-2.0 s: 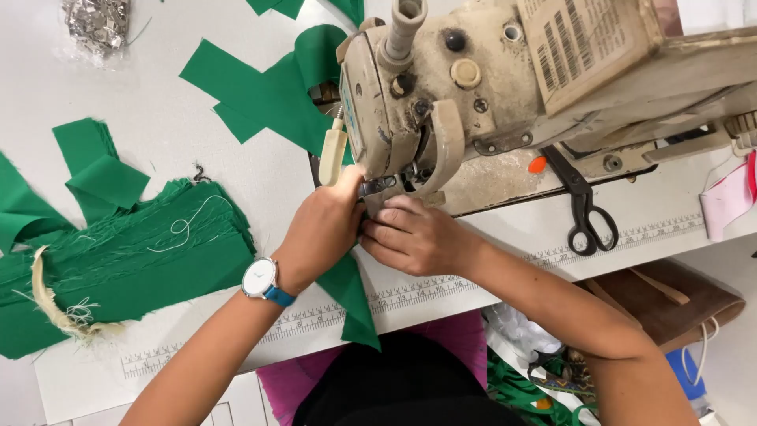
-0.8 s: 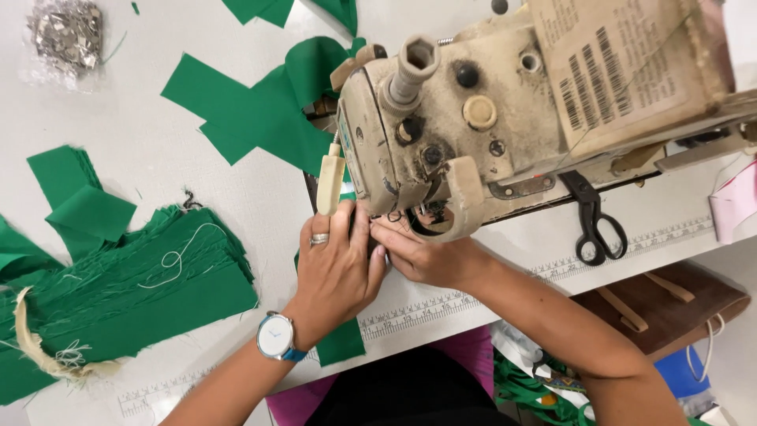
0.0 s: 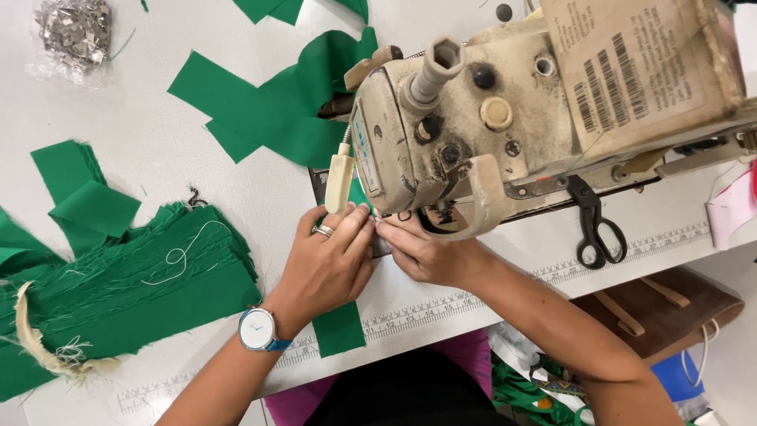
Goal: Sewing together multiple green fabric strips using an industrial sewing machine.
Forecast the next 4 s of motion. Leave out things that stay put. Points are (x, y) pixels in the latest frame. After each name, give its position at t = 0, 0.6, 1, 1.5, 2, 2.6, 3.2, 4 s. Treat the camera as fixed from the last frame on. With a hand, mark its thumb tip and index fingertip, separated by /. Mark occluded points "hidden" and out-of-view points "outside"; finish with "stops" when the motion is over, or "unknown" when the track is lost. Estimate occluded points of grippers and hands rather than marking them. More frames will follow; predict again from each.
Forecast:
green fabric strip: (337, 314) (333, 297) (317, 254) (317, 260) (305, 125) stops
green fabric strip: hidden hidden hidden hidden (343, 343) (375, 338) (377, 331) (398, 339)
left hand: (369, 249)/(377, 219) (357, 232)/(365, 207) (236, 234)/(248, 223) (204, 286)/(207, 283) (321, 324)/(307, 323) (350, 312)/(354, 300) (357, 293)/(364, 282) (374, 312)/(385, 307)
right hand: (392, 239)/(372, 226) (391, 241)/(371, 223) (402, 267)/(398, 266) (330, 360)/(331, 345) (344, 323)/(338, 296) (391, 297)/(374, 292) (389, 281)/(376, 273) (414, 313)/(407, 316)

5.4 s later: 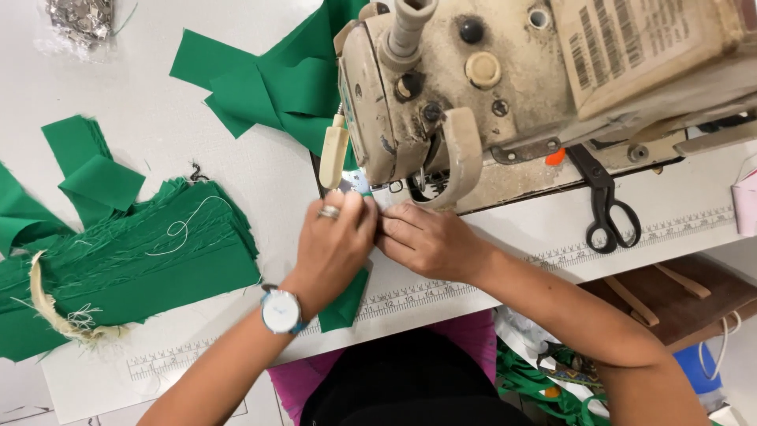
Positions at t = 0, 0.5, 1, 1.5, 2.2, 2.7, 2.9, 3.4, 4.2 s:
green fabric strip: (348, 293) (342, 296) (343, 301) (339, 297) (329, 275) (322, 229) (309, 221) (247, 114) (247, 114)
left hand: (365, 211)/(372, 202) (377, 216)/(371, 187) (396, 233)/(374, 185) (385, 228)/(374, 180) (355, 209)/(361, 177) (305, 187)/(309, 161) (218, 244)/(221, 245) (220, 275)/(217, 281) (58, 407)/outside
right hand: (375, 235)/(379, 237) (395, 221)/(374, 203) (397, 225)/(376, 204) (391, 220)/(371, 203) (384, 212)/(361, 189) (385, 225)/(371, 202) (320, 279)/(347, 273) (274, 296)/(255, 254) (308, 279)/(287, 246)

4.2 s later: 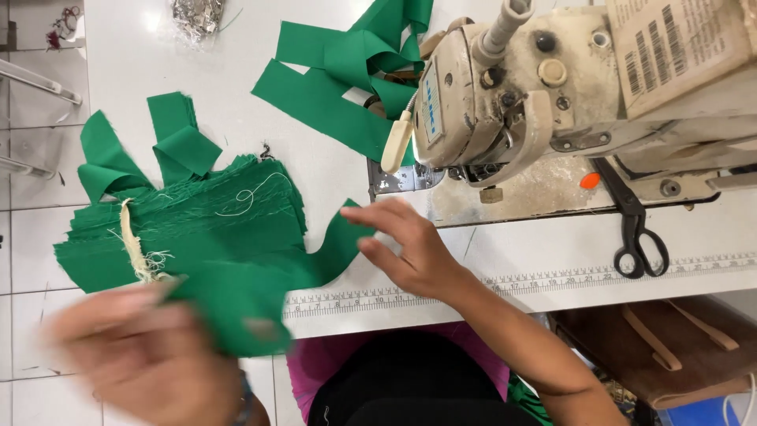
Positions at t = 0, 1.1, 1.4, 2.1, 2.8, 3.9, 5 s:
green fabric strip: (237, 302) (412, 297) (410, 291) (414, 288) (388, 278) (374, 267) (366, 261)
green fabric strip: (325, 254) (269, 267) stops
left hand: (163, 297)/(134, 309) (430, 231)/(433, 227) (428, 223)/(433, 225) (422, 243)/(434, 243) (411, 196)/(418, 194) (421, 210)/(416, 177) (411, 203)/(411, 167)
right hand: (362, 241)/(345, 213) (457, 241)/(452, 222) (451, 242)/(451, 227) (459, 250)/(453, 250) (433, 221)/(424, 221) (435, 210)/(417, 190) (427, 203)/(410, 180)

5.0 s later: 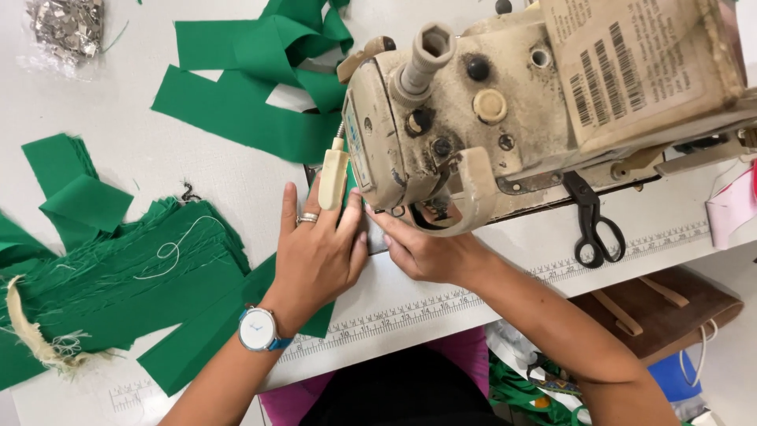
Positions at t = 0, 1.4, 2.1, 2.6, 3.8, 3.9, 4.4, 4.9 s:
green fabric strip: (319, 315) (309, 188) (304, 176) (285, 148) stops
green fabric strip: (207, 334) (289, 280) (285, 283) (292, 291) (255, 290) stops
green fabric strip: hidden hidden hidden hidden (371, 303) (393, 290) (353, 315) (350, 318)
left hand: (363, 232)/(359, 192) (264, 320)/(270, 329) (252, 335)/(266, 312) (283, 276)/(274, 280) (368, 307)/(349, 267) (389, 296)/(375, 278) (390, 250)/(394, 244) (389, 263)/(389, 257)
right hand: (380, 234)/(358, 210) (303, 259)/(301, 249) (297, 267)/(294, 217) (277, 257)/(264, 208) (371, 308)/(360, 281) (377, 302)/(370, 256) (411, 252)/(407, 240) (416, 260)/(409, 253)

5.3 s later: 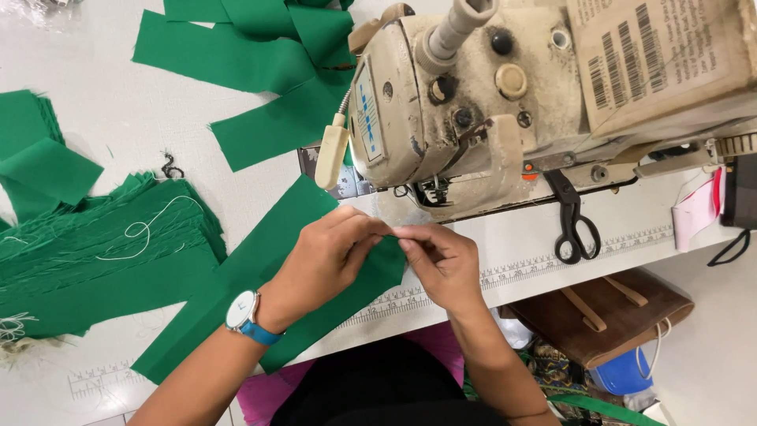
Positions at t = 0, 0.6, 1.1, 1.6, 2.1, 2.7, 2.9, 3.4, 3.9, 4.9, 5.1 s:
green fabric strip: (237, 278) (237, 278) (237, 278) (237, 278) (237, 278) (237, 278) (237, 278) (237, 278) (237, 278) (237, 278) (240, 253)
green fabric strip: (341, 305) (338, 310) (339, 309) (346, 309) (336, 305) (320, 319) (327, 310) (321, 303) (320, 307) (315, 268) (312, 245)
left hand: (375, 234)/(386, 228) (385, 255)/(390, 225) (382, 247)/(389, 236) (376, 255)/(386, 253) (373, 234)/(374, 221) (365, 224)/(369, 220) (365, 236)/(372, 210) (369, 218)/(364, 178) (374, 234)/(364, 188) (335, 197)/(349, 167) (323, 172)/(322, 139)
right hand: (402, 237)/(395, 229) (414, 246)/(410, 237) (413, 244)/(405, 236) (411, 260)/(405, 258) (396, 256)/(383, 258) (378, 251)/(377, 252) (378, 243)/(372, 240) (383, 212)/(359, 192) (391, 217)/(366, 199) (386, 218)/(361, 194) (355, 258)/(351, 246)

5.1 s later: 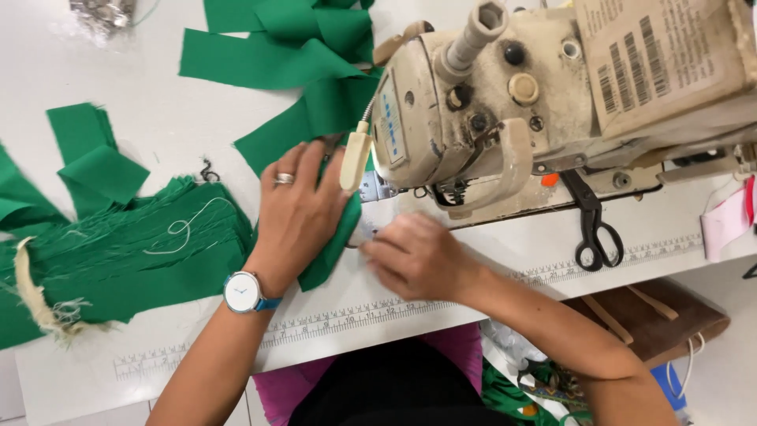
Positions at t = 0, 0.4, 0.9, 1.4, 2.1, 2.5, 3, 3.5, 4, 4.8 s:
green fabric strip: (267, 250) (275, 199) (286, 132) (305, 261) (354, 329) (375, 308) (396, 294) (388, 292) (386, 291) (379, 298)
green fabric strip: (331, 248) (330, 86) (325, 154) (324, 86) stops
bunch of joined green fabric strips: (290, 19) (297, 17) (306, 27) stops
left hand: (343, 179)/(342, 148) (267, 195)/(258, 187) (285, 181)/(286, 175) (356, 311)/(344, 309) (337, 294)/(322, 276) (387, 271)/(383, 251) (386, 245)/(394, 239) (383, 246)/(389, 232) (380, 236)/(389, 229) (370, 241)/(386, 242)
right hand: (371, 261)/(368, 250) (244, 132)/(238, 110) (313, 303)/(295, 270) (403, 307)/(396, 299) (325, 266)/(326, 233) (397, 265)/(398, 258) (418, 246)/(414, 242) (414, 244)/(410, 224) (421, 242)/(413, 232) (414, 256)/(402, 255)

